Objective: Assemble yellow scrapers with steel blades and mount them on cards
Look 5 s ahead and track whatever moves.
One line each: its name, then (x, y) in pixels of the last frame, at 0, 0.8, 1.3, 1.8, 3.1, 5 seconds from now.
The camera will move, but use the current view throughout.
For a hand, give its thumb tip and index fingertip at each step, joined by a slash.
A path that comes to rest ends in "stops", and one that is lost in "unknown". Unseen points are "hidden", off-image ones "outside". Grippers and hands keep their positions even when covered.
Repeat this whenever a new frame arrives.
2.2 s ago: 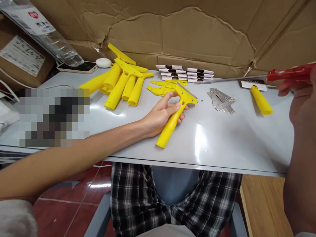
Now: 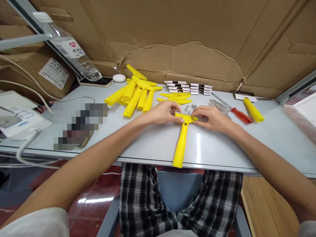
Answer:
yellow scraper with blade: (182, 138) (187, 139) (190, 138) stops
left hand: (186, 123)/(179, 115) (183, 121)/(179, 118) (174, 124)/(171, 120) (170, 132)/(170, 123) (168, 133)/(169, 123) (177, 106)/(177, 107)
right hand: (194, 122)/(192, 118) (199, 121)/(197, 120) (206, 118)/(202, 114) (208, 133)/(205, 117) (207, 134)/(202, 123) (210, 89)/(209, 84)

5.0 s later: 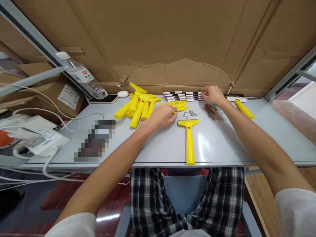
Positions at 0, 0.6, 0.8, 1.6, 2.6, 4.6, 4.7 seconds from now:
yellow scraper with blade: (190, 140) (190, 140) (190, 140) (190, 140) (190, 140) (186, 119) (186, 120)
black and white packaging card: (202, 94) (192, 94) (188, 106) (189, 109) (192, 100) (189, 148) (190, 143)
left hand: (175, 113)/(176, 114) (176, 100)/(177, 99) (179, 106)/(179, 100) (182, 115)/(183, 101) (181, 109)/(179, 100) (178, 109)/(176, 108) (179, 111)/(177, 110)
right hand: (204, 95)/(203, 90) (204, 95)/(203, 95) (199, 108)/(197, 106) (196, 115)/(197, 99) (199, 108)/(203, 108) (200, 158)/(206, 153) (200, 153)/(207, 151)

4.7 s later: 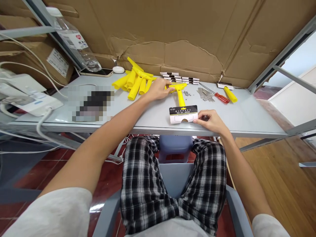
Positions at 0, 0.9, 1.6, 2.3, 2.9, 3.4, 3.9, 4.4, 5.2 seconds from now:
yellow scraper with blade: (181, 97) (184, 100) (187, 115) (186, 115) (188, 115) (188, 115) (188, 114) (187, 117) (186, 111)
black and white packaging card: (184, 115) (189, 108) (187, 108) (186, 107) (189, 107) (186, 102) (184, 100) (184, 100) (185, 96)
left hand: (174, 90)/(172, 90) (176, 97)/(172, 96) (179, 98)/(176, 101) (174, 97)/(178, 96) (182, 113)/(190, 110) (181, 108)/(186, 104) (181, 106)/(185, 99) (178, 107)/(183, 98) (176, 99)/(177, 90)
right hand: (192, 121)/(197, 123) (197, 114)/(204, 116) (192, 115)/(200, 109) (193, 115)/(197, 117) (187, 120)/(190, 117) (190, 125)/(190, 121) (188, 125)/(191, 118) (187, 122)/(182, 114) (200, 108)/(197, 101)

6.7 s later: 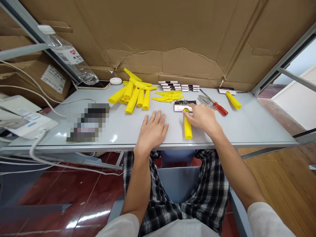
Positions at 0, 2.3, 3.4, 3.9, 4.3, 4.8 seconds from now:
yellow scraper with blade: (187, 122) (237, 100) stops
black and white packaging card: (184, 106) (232, 90) (234, 92) stops
yellow scraper body: (134, 97) (134, 97) (136, 93) (139, 89) (178, 120) (190, 121)
left hand: (166, 124)/(165, 115) (165, 125)/(163, 115) (138, 100)/(129, 101) (143, 99)/(132, 102) (178, 128)/(169, 131) (195, 121)/(180, 126)
right hand: (185, 111)/(191, 111) (231, 90)/(242, 89) (183, 126)/(182, 116) (183, 126)/(181, 117) (184, 125)/(181, 118) (199, 125)/(192, 123)

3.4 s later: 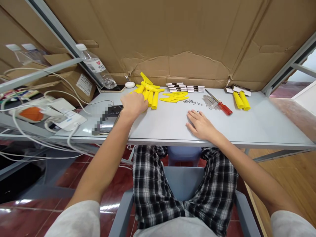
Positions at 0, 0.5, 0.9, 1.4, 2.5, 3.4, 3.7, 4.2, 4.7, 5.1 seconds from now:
yellow scraper body: (146, 94) (148, 90) (182, 118) (193, 119) (193, 121) stops
steel blade: hidden hidden hidden hidden hidden hidden (212, 107) (211, 109) (190, 98) (192, 101)
left hand: (147, 101)/(139, 101) (151, 99)/(141, 102) (181, 126)/(173, 129) (198, 119)/(184, 124) (183, 108)/(184, 108) (183, 108)/(183, 109) (183, 109)/(183, 110) (183, 109)/(183, 110) (184, 101)/(186, 95) (183, 102)/(185, 99)
right hand: (187, 124)/(186, 115) (187, 124)/(186, 116) (188, 123)/(186, 117) (203, 123)/(196, 122) (223, 98)/(218, 97) (215, 105)/(213, 106) (218, 105)/(210, 104) (217, 106)/(215, 106) (193, 101)/(196, 101) (195, 105)/(197, 101)

